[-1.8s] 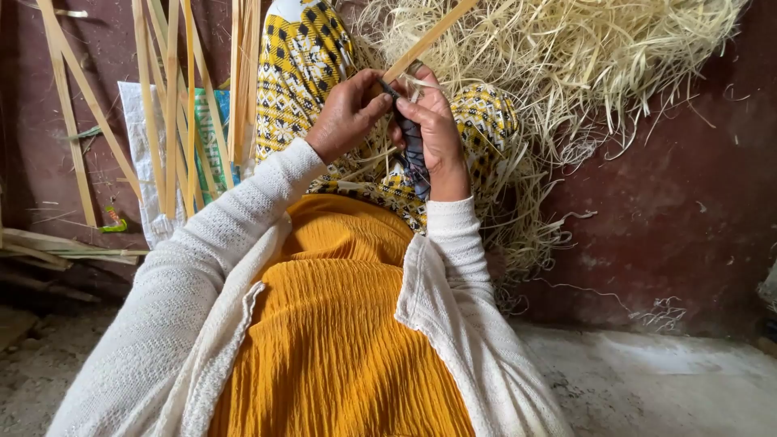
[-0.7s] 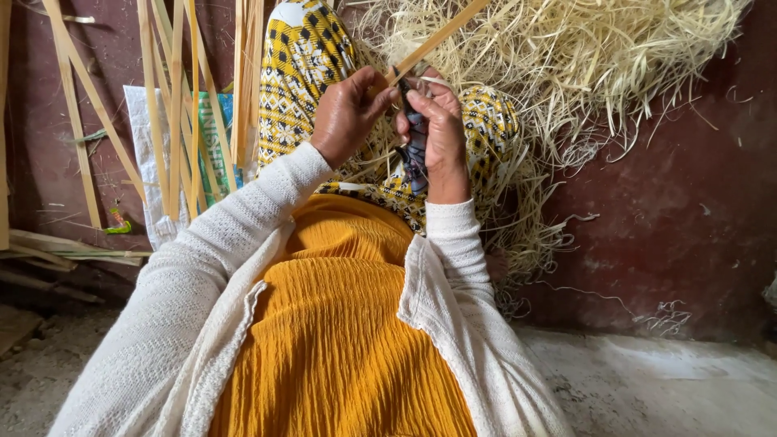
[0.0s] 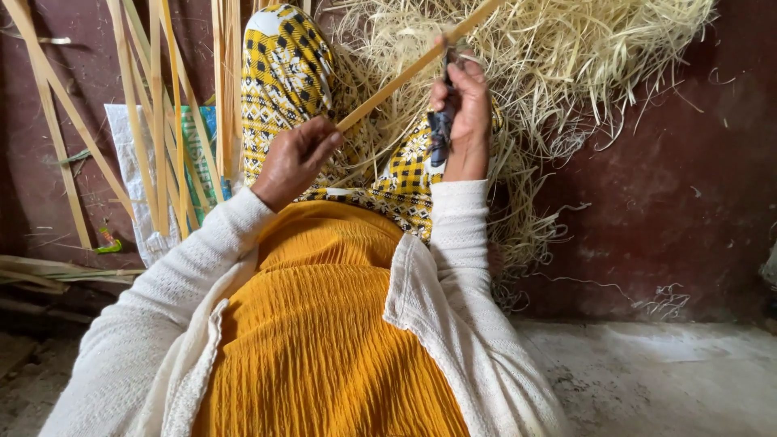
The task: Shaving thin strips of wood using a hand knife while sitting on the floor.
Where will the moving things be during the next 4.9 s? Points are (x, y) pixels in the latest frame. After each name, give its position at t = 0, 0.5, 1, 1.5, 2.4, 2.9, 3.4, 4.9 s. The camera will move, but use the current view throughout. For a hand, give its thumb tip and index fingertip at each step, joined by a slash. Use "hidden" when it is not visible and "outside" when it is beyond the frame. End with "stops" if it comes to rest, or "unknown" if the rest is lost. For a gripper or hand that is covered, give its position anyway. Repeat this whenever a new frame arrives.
knife with dark cloth-wrapped handle: (444, 104) (534, 101) (394, 134) (389, 136) (431, 114) (449, 112) (492, 101) (390, 155)
thin pale wood strip: (388, 89) (316, 106) (385, 73) (388, 73) (390, 90) (386, 104) (363, 132) (404, 85)
left hand: (337, 140)/(339, 148) (276, 153)/(278, 157) (359, 102)/(364, 108) (369, 105)/(368, 107) (351, 126)/(346, 147) (333, 149)/(333, 167) (317, 169)/(319, 180) (368, 125)/(374, 99)
right hand: (451, 64)/(451, 35) (560, 59)/(569, 48) (383, 105)/(389, 71) (377, 104)/(375, 81) (429, 80)/(432, 66) (449, 77)/(452, 62) (501, 59)/(499, 48) (391, 121)/(391, 96)

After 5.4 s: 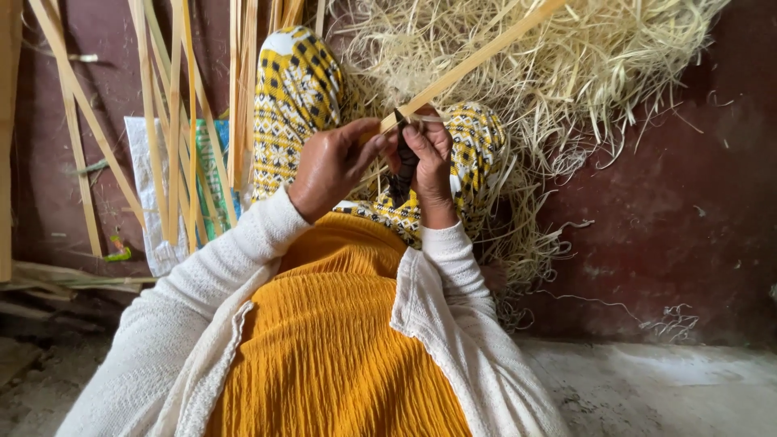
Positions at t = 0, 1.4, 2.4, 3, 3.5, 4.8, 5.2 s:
knife with dark cloth-wrapped handle: (406, 155) (504, 86) (403, 138) (409, 141) (430, 125) (435, 137) (393, 146)
thin pale wood strip: (425, 97) (375, 121) (410, 71) (409, 75) (406, 85) (369, 87) (399, 87)
left hand: (386, 137)/(385, 126) (328, 162)/(328, 153) (384, 105)/(388, 113) (389, 103)/(378, 122) (371, 128)/(350, 152) (336, 124)/(331, 140) (359, 119)/(357, 124)
right hand: (412, 130)/(409, 121) (534, 41)/(528, 50) (395, 109)/(404, 71) (398, 103)/(402, 94) (425, 87)/(433, 80) (430, 91)/(433, 87) (376, 114)/(375, 100)

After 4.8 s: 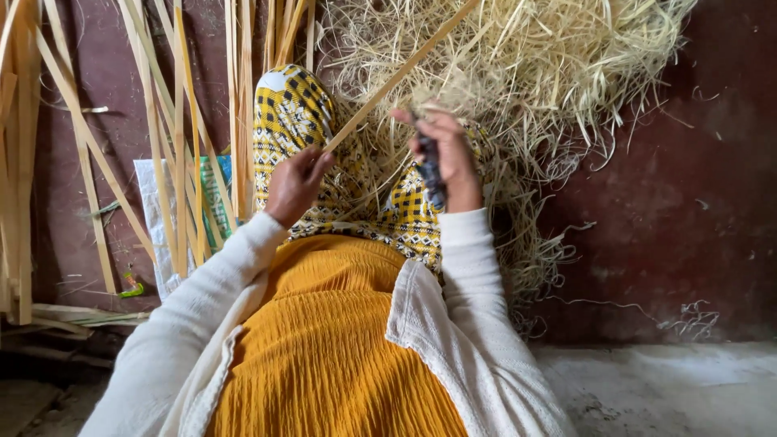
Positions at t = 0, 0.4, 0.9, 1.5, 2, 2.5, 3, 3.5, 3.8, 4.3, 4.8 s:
knife with dark cloth-wrapped handle: (427, 158) (389, 171) (407, 163) (417, 149) (437, 132) (489, 125) (387, 175) (403, 165) (414, 153) (448, 136) (427, 161)
thin pale wood strip: (359, 118) (388, 114) (381, 130) (362, 148) (347, 167) (331, 171) (366, 125) (365, 135) (362, 148) (345, 180) (341, 148)
left hand: (331, 155)/(328, 171) (353, 149)/(352, 153) (351, 164)/(352, 168) (333, 190)/(332, 196) (314, 212)/(315, 213) (290, 221)/(294, 217) (348, 157)/(350, 157) (343, 172)/(349, 170) (336, 193)/(343, 186) (312, 229)/(318, 222) (319, 185)/(327, 200)
right hand: (417, 116)/(420, 111) (369, 142)/(368, 129) (389, 131)/(389, 120) (404, 119)/(402, 106) (427, 100)/(424, 91) (494, 88)/(496, 85) (370, 148)/(366, 139) (388, 134)/(390, 121) (402, 123)/(409, 116) (446, 100)/(447, 89) (414, 129)/(402, 98)

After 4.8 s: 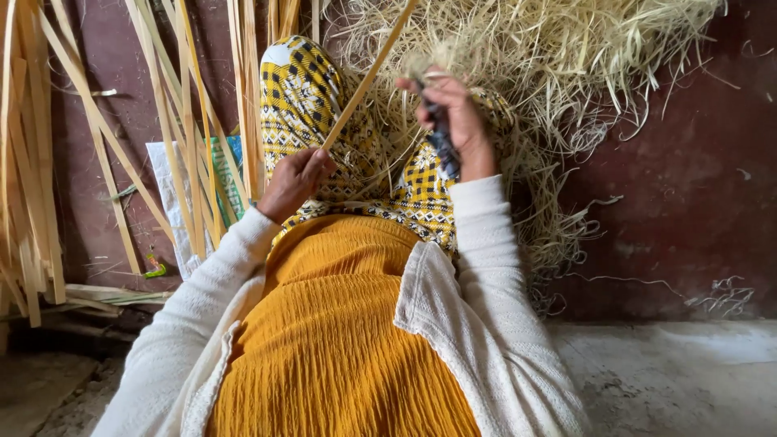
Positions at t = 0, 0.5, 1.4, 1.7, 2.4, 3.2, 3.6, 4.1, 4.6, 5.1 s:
knife with dark cloth-wrapped handle: (438, 126) (387, 155) (398, 144) (409, 135) (428, 127) (463, 127) (398, 144) (414, 130) (433, 121) (447, 101)
thin pale wood strip: (346, 114) (380, 97) (379, 101) (370, 118) (354, 149) (337, 120) (380, 91) (376, 108) (367, 139) (276, 134)
left hand: (324, 154)/(333, 170) (353, 128)/(356, 133) (345, 140)/(353, 142) (339, 157)/(348, 161) (325, 191)/(333, 191) (317, 161)/(328, 158) (364, 114)/(362, 118) (356, 132)/(357, 145) (350, 160)/(349, 167) (263, 181)/(269, 182)
right hand: (424, 90)/(410, 56) (366, 123)/(369, 115) (374, 116)/(384, 109) (392, 105)/(390, 94) (411, 96)/(415, 92) (456, 81)/(453, 52) (381, 115)/(374, 101) (402, 101)/(396, 83) (425, 90)/(425, 69) (446, 69)/(441, 56)

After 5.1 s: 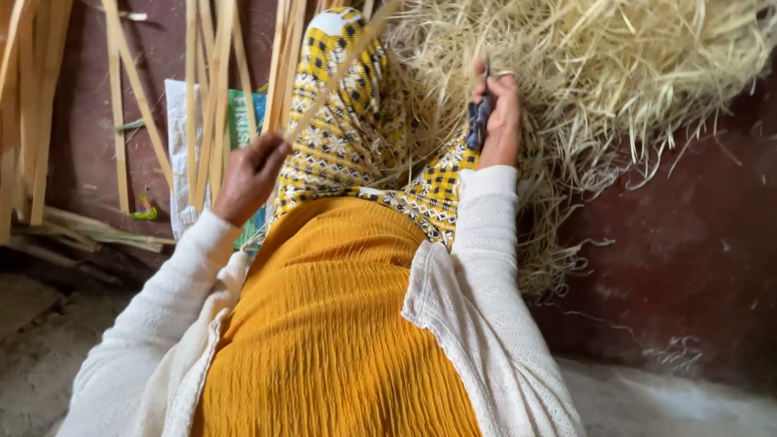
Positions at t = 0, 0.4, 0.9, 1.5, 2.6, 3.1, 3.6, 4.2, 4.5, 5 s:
knife with dark cloth-wrapped handle: (481, 109) (470, 103) (468, 103) (465, 99) (456, 127) (438, 131) (426, 138) (430, 134) stops
thin pale wood strip: (316, 104) (248, 80) (207, 68) (223, 71) stops
thin pale wood strip: hidden hidden hidden (281, 16) (351, 68) (409, 87) (423, 77) (424, 72) stops
left hand: (288, 150)/(294, 152) (256, 97)/(257, 91) (205, 59)/(206, 48) (287, 45)/(288, 29) (342, 83)/(347, 79) (389, 108)/(392, 106) (405, 102)/(417, 99) (416, 100)/(405, 112) stops
right hand: (488, 77)/(486, 62) (474, 68)/(479, 55) (471, 63)/(479, 51) (469, 59)/(468, 46) (455, 88)/(452, 49) (434, 96)/(429, 84) (421, 102)/(415, 92) (423, 98)/(419, 75) (425, 99)/(421, 90) (426, 95)/(423, 81)

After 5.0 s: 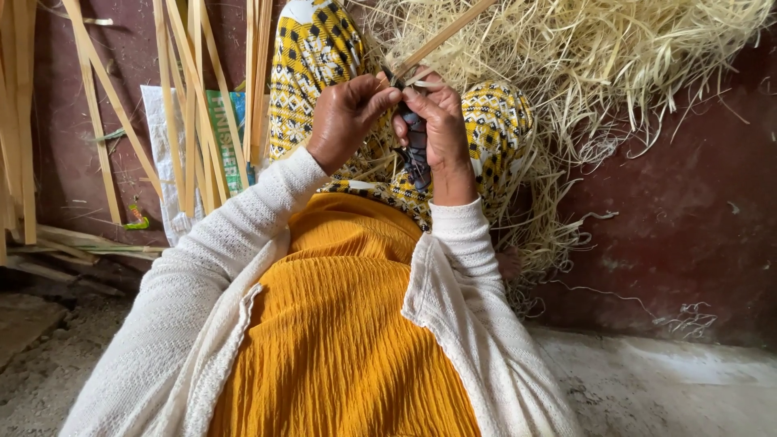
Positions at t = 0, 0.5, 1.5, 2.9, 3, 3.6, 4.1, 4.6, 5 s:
knife with dark cloth-wrapped handle: (414, 129) (433, 118) (523, 111) (403, 134) (417, 125) (401, 136) (429, 117) (451, 108) (511, 97)
thin pale wood strip: (407, 64) (396, 85) (337, 98) (390, 84) (385, 90) (373, 94) (380, 99) (377, 111) (349, 121)
left hand: (395, 94)/(391, 108) (375, 110)/(367, 138) (297, 147)/(304, 156) (362, 115)/(365, 122) (356, 122)/(362, 127) (344, 127)/(349, 133) (348, 136)/(351, 143) (332, 156)/(337, 161) (299, 165)/(305, 173)
right hand: (408, 92)/(403, 77) (432, 82)/(429, 58) (551, 63)/(559, 42) (393, 107)/(395, 90) (405, 95)/(399, 75) (385, 107)/(378, 82) (418, 85)/(412, 64) (445, 75)/(443, 60) (523, 57)/(521, 40)

